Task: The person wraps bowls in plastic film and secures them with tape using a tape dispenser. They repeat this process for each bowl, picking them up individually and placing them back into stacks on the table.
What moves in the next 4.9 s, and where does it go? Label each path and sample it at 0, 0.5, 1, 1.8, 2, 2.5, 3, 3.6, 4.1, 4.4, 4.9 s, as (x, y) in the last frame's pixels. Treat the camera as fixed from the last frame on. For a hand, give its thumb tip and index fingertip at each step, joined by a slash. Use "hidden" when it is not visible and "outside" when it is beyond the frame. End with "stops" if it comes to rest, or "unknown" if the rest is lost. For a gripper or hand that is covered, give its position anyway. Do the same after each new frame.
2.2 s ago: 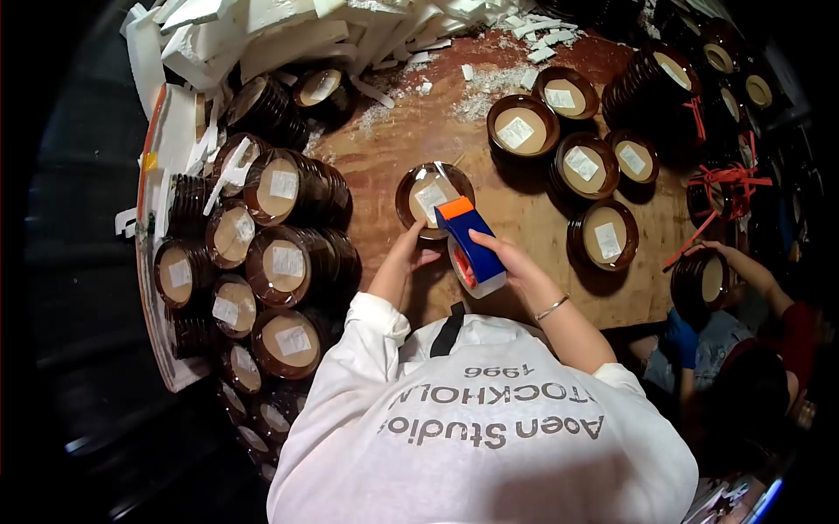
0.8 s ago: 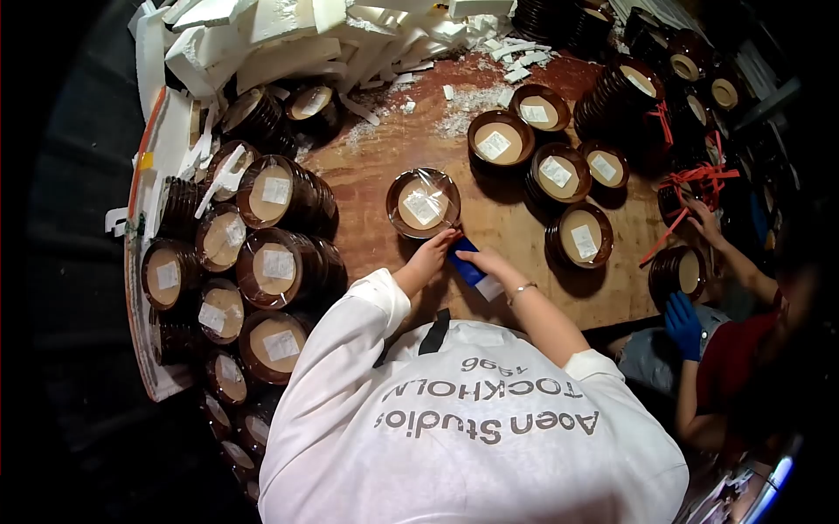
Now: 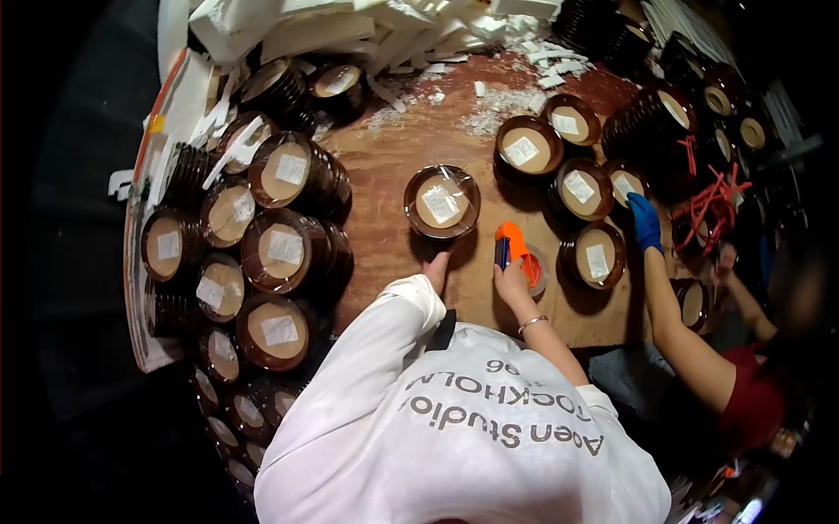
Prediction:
stack of brown bowls: (442, 203) (441, 202) (417, 175) (341, 127) (335, 124) (339, 128) (336, 122) stops
stack of brown bowls: (527, 149) (527, 149) (527, 149) (527, 149) (527, 149) (527, 149) (527, 149) (527, 149) (528, 150) (527, 151) (508, 162)
left hand: (438, 272)/(437, 263) (421, 217)/(421, 214) (400, 187)/(384, 189) (407, 230)/(396, 223) (407, 220)/(396, 215) (348, 132)/(366, 133) (348, 131)/(352, 129) (331, 131)/(342, 132) (496, 147)/(480, 153) (514, 134)/(518, 143) (489, 154)/(495, 159)
right hand: (496, 267)/(517, 263) (456, 208)/(458, 216) (432, 178)/(432, 182) (350, 112)/(369, 117) (342, 106)/(354, 110) (348, 73)/(350, 87) (359, 63)/(365, 71) (401, 95)/(395, 110) (534, 231)/(530, 234) (542, 161)/(535, 182) (520, 173)/(516, 179)

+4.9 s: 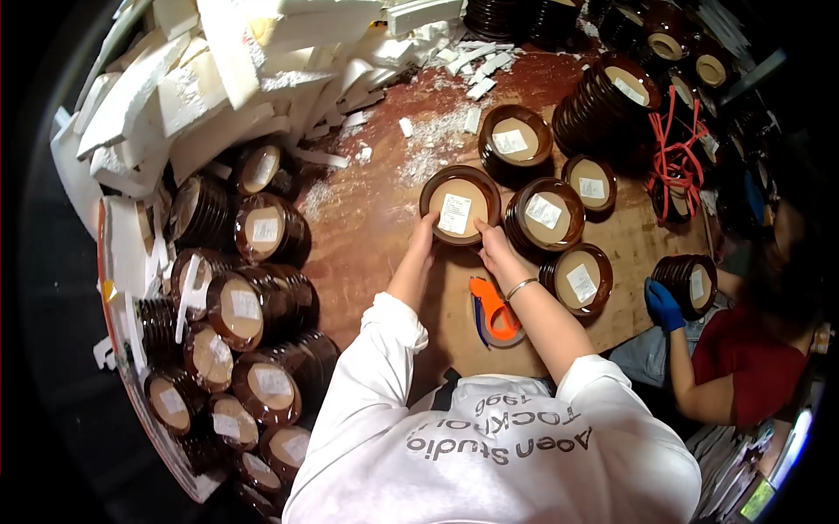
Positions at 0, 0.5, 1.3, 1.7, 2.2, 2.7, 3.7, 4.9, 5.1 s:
blue and orange tape dispenser: (496, 312) (496, 312) (497, 308) (498, 305) (476, 400) (448, 480) (432, 466) (428, 306) (417, 356)
stack of brown bowls: (459, 207) (403, 334) (409, 341) stops
left hand: (435, 211)/(445, 211) (392, 352)/(398, 340) (366, 364)/(382, 341) (370, 418)/(360, 402) (464, 456)/(466, 445) outside (363, 492)/(359, 493) (346, 438)/(354, 431) (348, 376)/(358, 377)
right hand: (476, 219)/(474, 221) (422, 330)/(431, 318) (473, 336)/(495, 314) (496, 325)/(497, 312) (479, 455)/(465, 416) (459, 494)/(453, 473) (458, 511)/(439, 476) (414, 425)/(425, 311) (408, 465)/(419, 376)

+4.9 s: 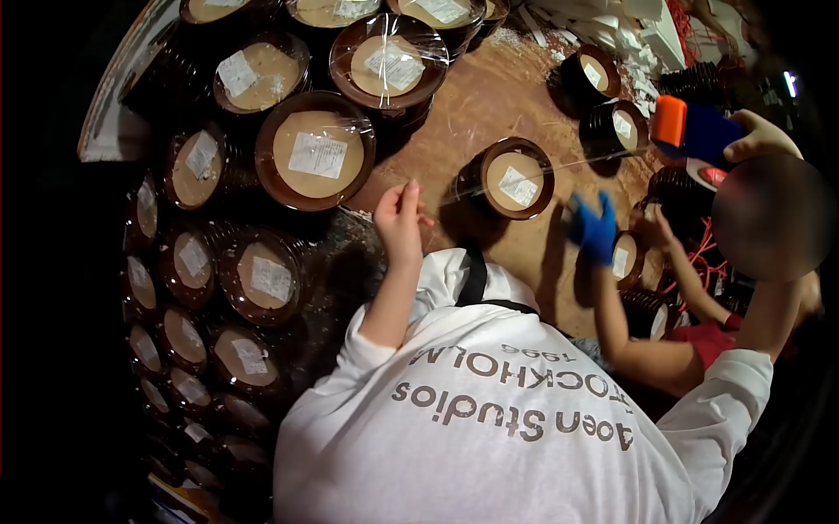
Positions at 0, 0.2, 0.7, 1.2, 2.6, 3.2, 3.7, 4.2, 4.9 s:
blue and orange tape dispenser: (699, 138) (683, 148) (659, 163) (656, 171) (577, 261) (581, 289) (552, 271) (534, 238) (592, 270)
stack of brown bowls: (514, 179) (514, 179) (514, 179) (514, 179) (510, 179) (509, 178) (512, 180) (495, 176) (482, 174)
left hand: (412, 184)/(419, 188) (433, 148)/(435, 159) (462, 158)/(456, 164) (459, 168)/(447, 172) (489, 202)/(513, 195) (487, 207)/(515, 195) (487, 213)/(515, 198) (498, 238)/(520, 225) (497, 225)/(511, 213)
right hand: (720, 162)/(707, 136) (719, 176)/(690, 154) (677, 176)/(672, 159) (675, 185)/(670, 166) (580, 272)/(572, 269) (582, 301)/(573, 293) (547, 267)/(546, 272) (526, 232)/(532, 237) (602, 265)/(588, 268)

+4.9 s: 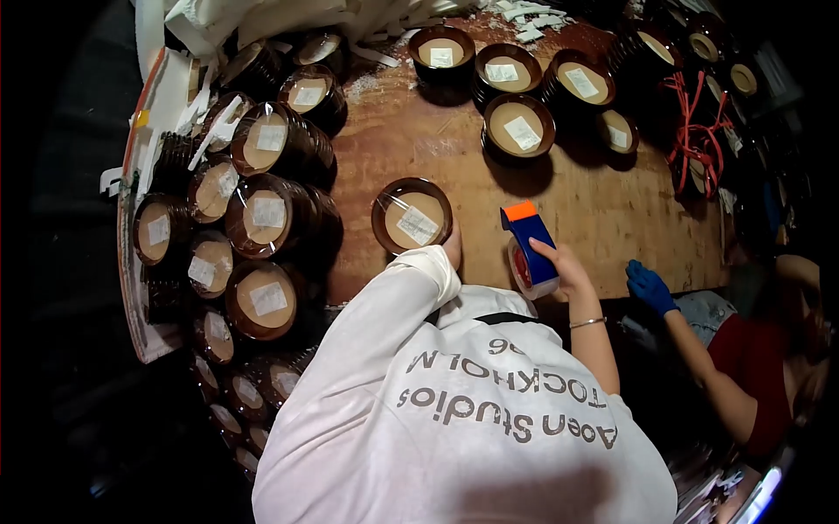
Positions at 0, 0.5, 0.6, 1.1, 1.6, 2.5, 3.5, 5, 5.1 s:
blue and orange tape dispenser: (530, 249) (521, 221) (517, 215) (458, 198) (435, 244) (432, 239) (431, 264) (453, 327) (455, 315)
left hand: (449, 251)/(456, 232) (403, 171)/(413, 189) (395, 178)/(405, 193) (385, 237)/(414, 225) (370, 222)/(367, 229) (363, 224)/(366, 234) (378, 239)/(368, 246) (408, 341)/(400, 351) (405, 343)/(397, 354)
right hand: (533, 239)/(528, 247) (535, 225)/(522, 224) (530, 221)/(516, 218) (468, 233)/(459, 209) (454, 279)/(439, 246) (461, 274)/(438, 244) (459, 294)/(437, 267) (483, 329)/(465, 322) (489, 326)/(473, 315)

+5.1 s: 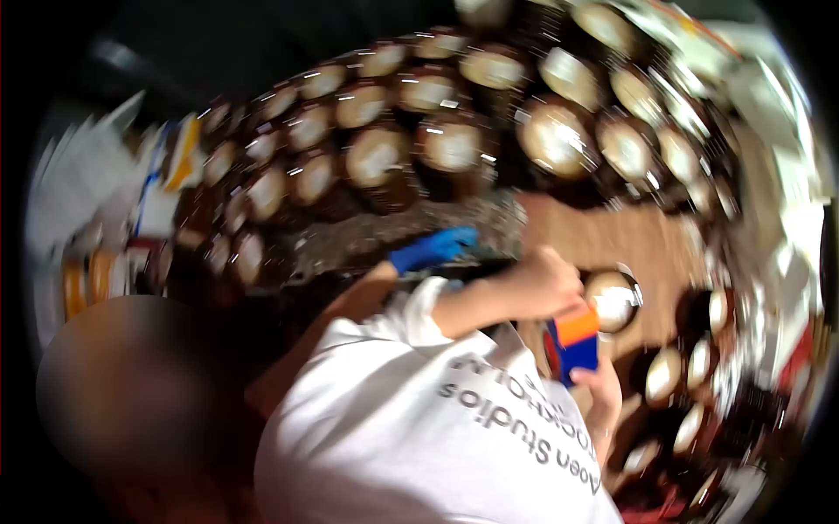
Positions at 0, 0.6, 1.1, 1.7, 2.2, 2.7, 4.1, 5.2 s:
blue and orange tape dispenser: (573, 343) (593, 360) (622, 380) (621, 396) (684, 481) (713, 401) (687, 407) (608, 399)
stack of brown bowls: (611, 300) (611, 300) (611, 300) (611, 300) (611, 300) (611, 300) (609, 302) (648, 306)
left hand: (575, 307)/(562, 298) (619, 309)/(611, 300) (660, 329)/(656, 316) (686, 163)/(668, 153) (630, 168)/(613, 172) (606, 217)/(590, 219) (601, 262)/(594, 273) (600, 312)/(624, 309)
right hand: (571, 377)/(566, 358) (583, 386)/(579, 369) (607, 407)/(602, 391) (606, 429)/(610, 415) (682, 510)/(685, 491) (723, 412)/(720, 412) (695, 415)/(698, 421) (611, 405)/(600, 403)

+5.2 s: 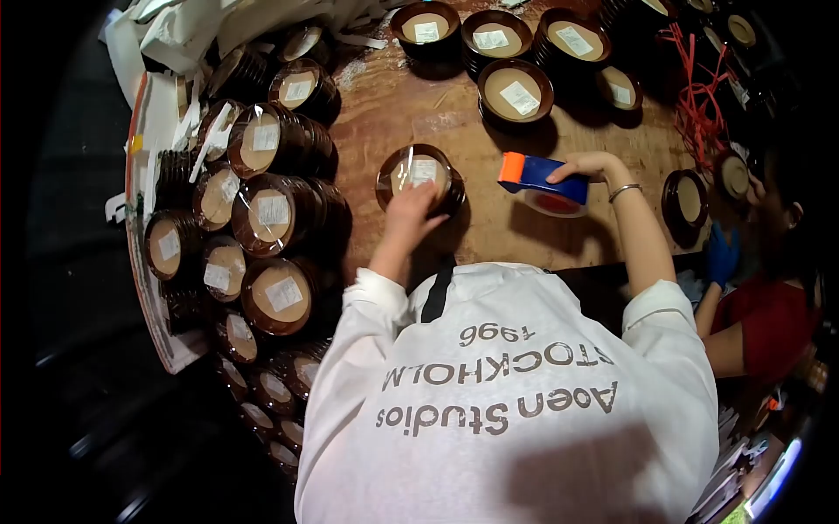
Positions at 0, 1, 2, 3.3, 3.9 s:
blue and orange tape dispenser: (545, 182) (501, 209) (469, 199) (469, 154) (460, 150)
stack of brown bowls: (417, 181) (404, 137) (420, 135) (417, 120) (430, 122)
left hand: (442, 216)/(434, 188) (387, 127)/(386, 136) (377, 173)/(386, 135) (396, 124)/(374, 133) (413, 142)/(394, 93)
right hand: (551, 183)/(552, 187) (513, 189)/(503, 201) (486, 178)/(473, 191) (477, 137)/(462, 160) (461, 135)/(451, 154)

